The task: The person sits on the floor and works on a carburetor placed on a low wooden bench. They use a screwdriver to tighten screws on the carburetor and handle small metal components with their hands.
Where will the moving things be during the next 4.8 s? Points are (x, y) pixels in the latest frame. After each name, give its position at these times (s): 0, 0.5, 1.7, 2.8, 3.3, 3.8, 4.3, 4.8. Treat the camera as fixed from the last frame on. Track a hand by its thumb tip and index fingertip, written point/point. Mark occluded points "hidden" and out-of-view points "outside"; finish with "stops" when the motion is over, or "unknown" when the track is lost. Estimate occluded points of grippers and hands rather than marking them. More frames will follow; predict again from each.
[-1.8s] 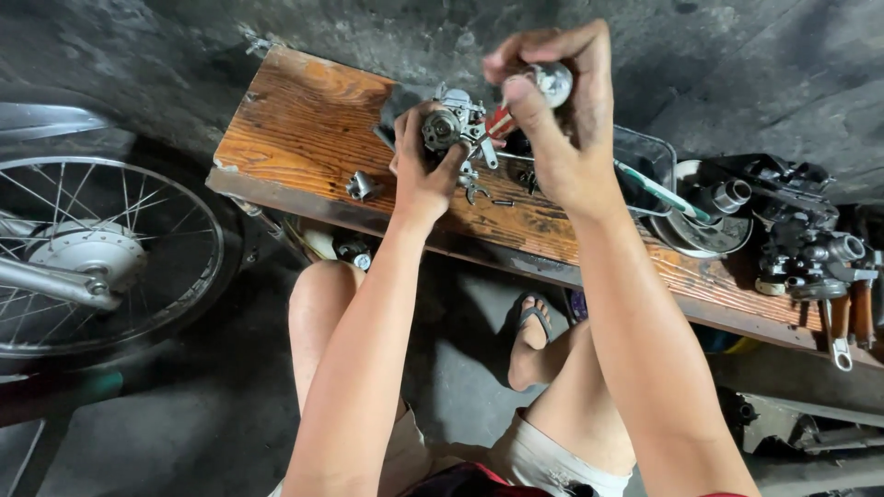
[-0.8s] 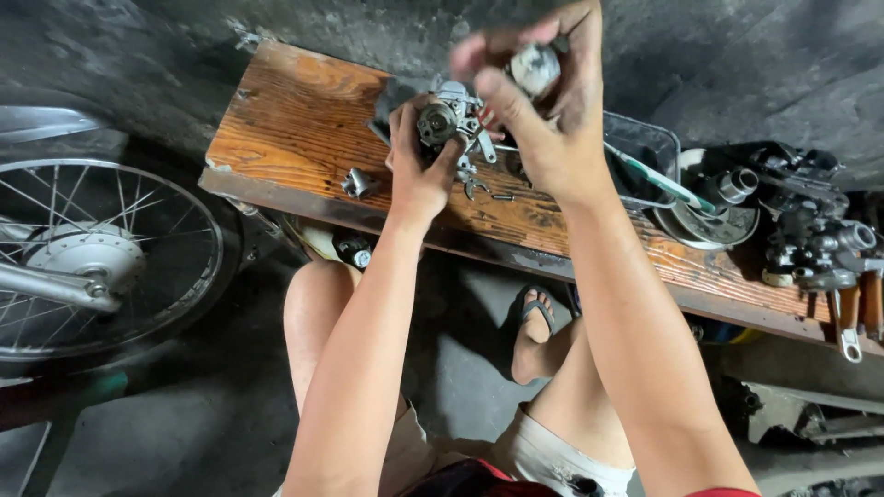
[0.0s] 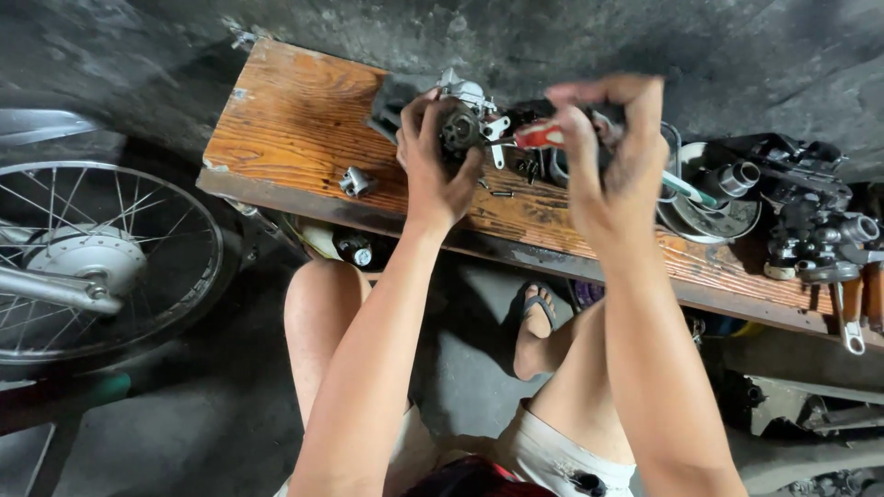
silver metal carburetor: (463, 121) (474, 129) (481, 136) (488, 130) stops
screwdriver with stars-and-stripes handle: (547, 134) (582, 181) (594, 180) (605, 182) (600, 187) (600, 182) stops
left hand: (476, 155)/(460, 106) (487, 159)/(480, 116) (495, 160)/(491, 127) (502, 158)/(500, 125) stops
right hand: (569, 111)/(591, 94) (611, 205)/(620, 166) (626, 197)/(638, 167) (637, 207)/(660, 170) (643, 189)/(637, 191) (635, 191)/(643, 175) (629, 200)/(661, 152) (643, 177)/(645, 156)

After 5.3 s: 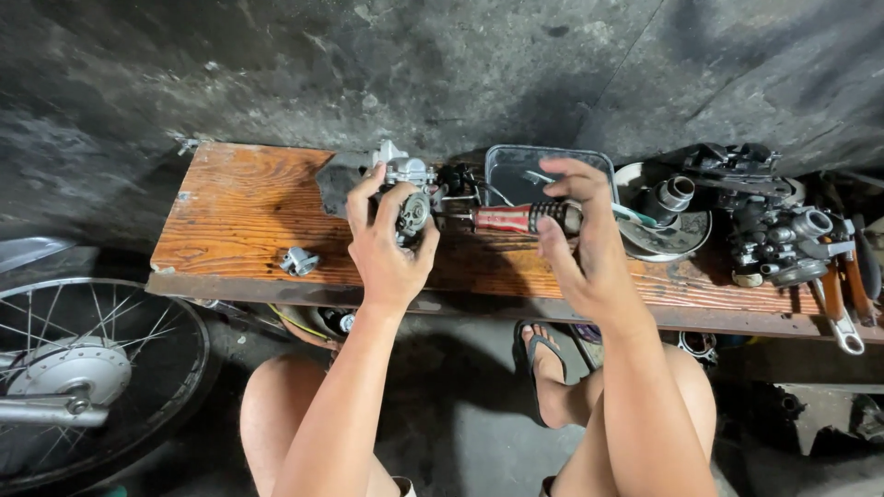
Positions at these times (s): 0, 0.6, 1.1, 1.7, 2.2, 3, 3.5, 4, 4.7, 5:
silver metal carburetor: (406, 193) (402, 193) (402, 192) (400, 192) (401, 193) (396, 191) (404, 190) (394, 192) (388, 191) (387, 191)
screwdriver with stars-and-stripes handle: (514, 220) (508, 220) (506, 224) (502, 224) (504, 224) (565, 255) (568, 262) (560, 269) stops
left hand: (427, 218)/(417, 195) (423, 214)/(409, 189) (424, 216)/(409, 189) (422, 214)/(406, 188) (421, 214)/(407, 190) (420, 219)/(394, 175) (423, 222)/(399, 185) (416, 222)/(381, 180) (405, 222)/(374, 171) (403, 220)/(374, 172)
right hand: (549, 220)/(549, 194) (527, 240)/(534, 205) (536, 222)/(548, 222) (533, 227)/(532, 216) (527, 222)/(529, 221) (601, 264)/(590, 241) (590, 281)/(592, 257) (565, 275)/(564, 260) (482, 224)/(488, 229) (477, 235)/(485, 237)

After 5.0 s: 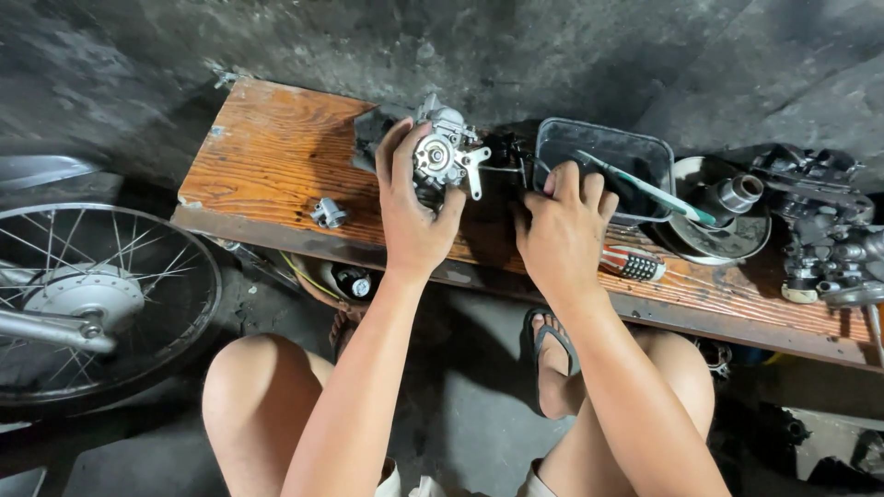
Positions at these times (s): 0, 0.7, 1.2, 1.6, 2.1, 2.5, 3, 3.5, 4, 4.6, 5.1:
silver metal carburetor: (441, 146) (436, 146) (442, 147) (442, 149) (443, 150) (441, 145) (438, 145) (426, 121) (436, 91) (425, 180) (442, 185)
screwdriver with stars-and-stripes handle: (615, 258) (615, 258) (615, 258) (615, 258) (615, 258) (615, 258) (615, 258) (595, 252) (597, 246) (599, 232) (568, 242)
left hand: (451, 181)/(432, 123) (449, 183)/(424, 121) (456, 187)/(434, 125) (465, 187)/(439, 131) (467, 187)/(442, 130) (461, 182)/(433, 124) (457, 180)/(430, 125) (429, 158)/(403, 101) (425, 115)/(419, 53) (429, 187)/(447, 139) (448, 200)/(465, 160)
right hand: (520, 211)/(529, 214) (473, 196)/(470, 184) (461, 189)/(463, 181) (454, 192)/(461, 181) (454, 192)/(462, 183) (462, 202)/(446, 180) (561, 215)/(552, 205) (602, 276)/(612, 249) (609, 272)/(608, 233) (607, 260)/(612, 225) (568, 263)/(576, 239)

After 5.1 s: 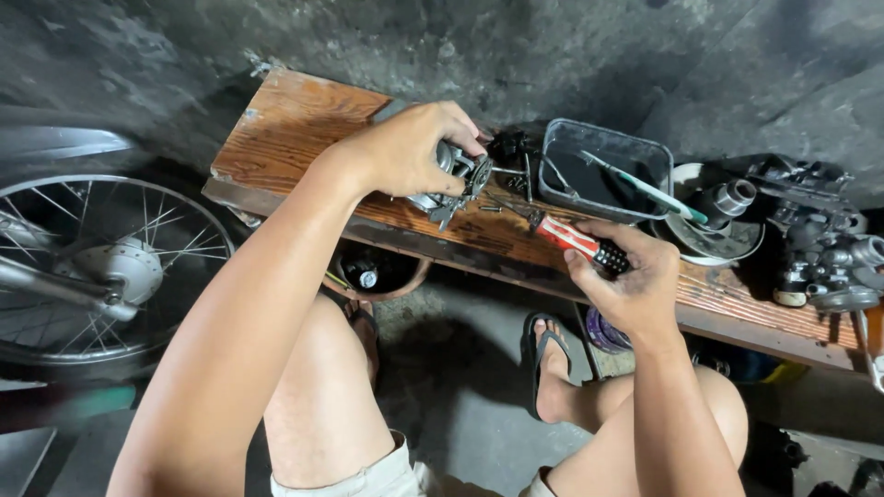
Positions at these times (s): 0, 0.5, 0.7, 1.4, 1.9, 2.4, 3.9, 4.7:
screwdriver with stars-and-stripes handle: (569, 237) (559, 240) (557, 240) (555, 248) (557, 256) (560, 250) (561, 238) (559, 242)
left hand: (457, 190)/(475, 156) (460, 194)/(476, 159) (460, 198)/(476, 164) (468, 214)/(480, 171) (473, 216)/(482, 174) (465, 218)/(470, 177) (463, 204)/(445, 158) (465, 208)/(447, 163)
right hand: (567, 254)/(576, 232) (556, 254)/(568, 235) (554, 256)/(566, 236) (557, 263)/(563, 247) (580, 248)/(578, 245) (596, 250)/(587, 238) (616, 244)/(589, 249) (611, 241)/(585, 270)

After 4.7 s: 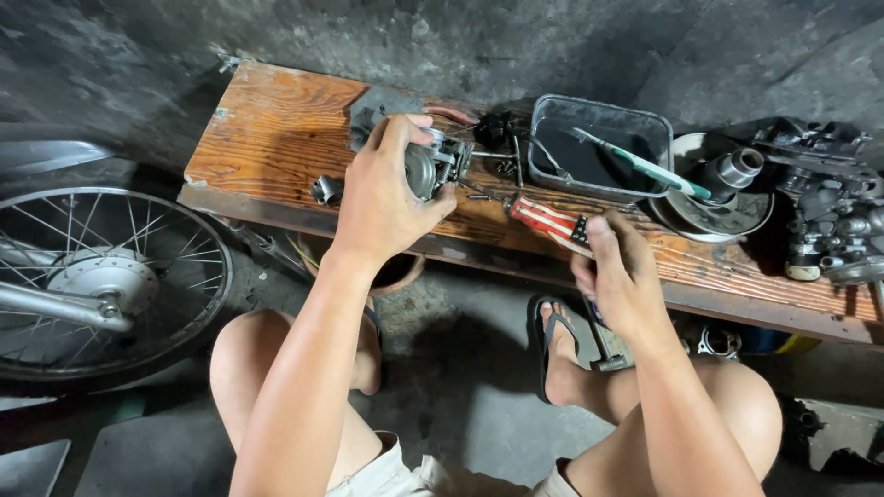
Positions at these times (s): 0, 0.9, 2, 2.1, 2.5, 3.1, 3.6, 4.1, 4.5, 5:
silver metal carburetor: (431, 164) (430, 166) (433, 171) (434, 171) (432, 172) (437, 168) (434, 170) (441, 163) (443, 186) (434, 174)
screwdriver with stars-and-stripes handle: (548, 222) (546, 224) (546, 223) (546, 220) (550, 216) (552, 207) (548, 202) (558, 208) (556, 233) (554, 207)
left hand: (449, 192)/(425, 145) (450, 193)/(426, 149) (450, 195)/(432, 154) (449, 196)/(431, 155) (453, 192)/(433, 152) (454, 190)/(435, 148) (451, 191)/(434, 135) (459, 192)/(439, 145) (459, 201)/(451, 165) (453, 183)/(442, 150)
right hand: (603, 218)/(578, 249) (606, 218)/(577, 233) (606, 218)/(573, 253) (579, 238)/(582, 204) (592, 218)/(588, 206) (609, 197)/(580, 215) (582, 225)/(585, 191) (614, 199)/(592, 215) (598, 233)/(588, 222) (587, 219)/(592, 193)

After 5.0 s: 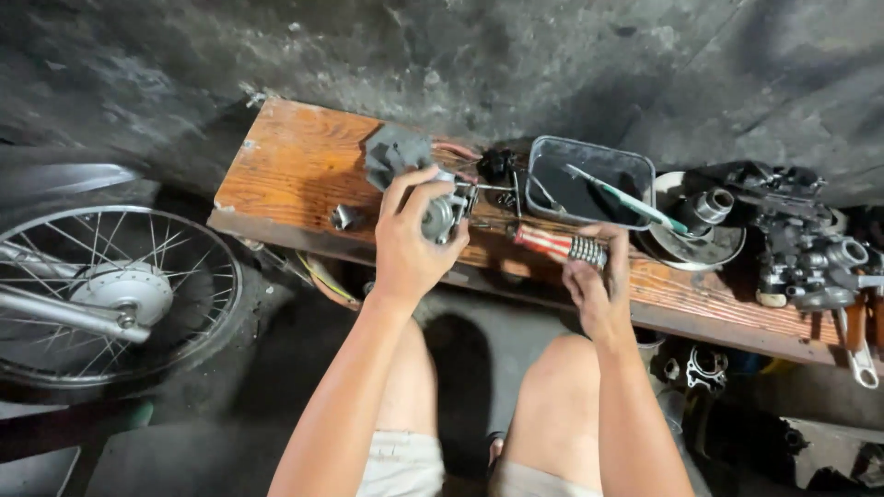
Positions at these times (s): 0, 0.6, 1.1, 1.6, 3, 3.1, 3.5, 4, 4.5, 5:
screwdriver with stars-and-stripes handle: (547, 242) (548, 249) (546, 246) (551, 243) (544, 247) (545, 244) (537, 251) stops
right hand: (576, 255)/(581, 231) (584, 256)/(580, 237) (586, 244)/(570, 249) (574, 270)/(592, 229) (595, 227)/(564, 264) (575, 267)/(584, 229) (580, 263)/(572, 246) (573, 266)/(573, 244) (560, 278)/(573, 244) (553, 279)/(582, 247)

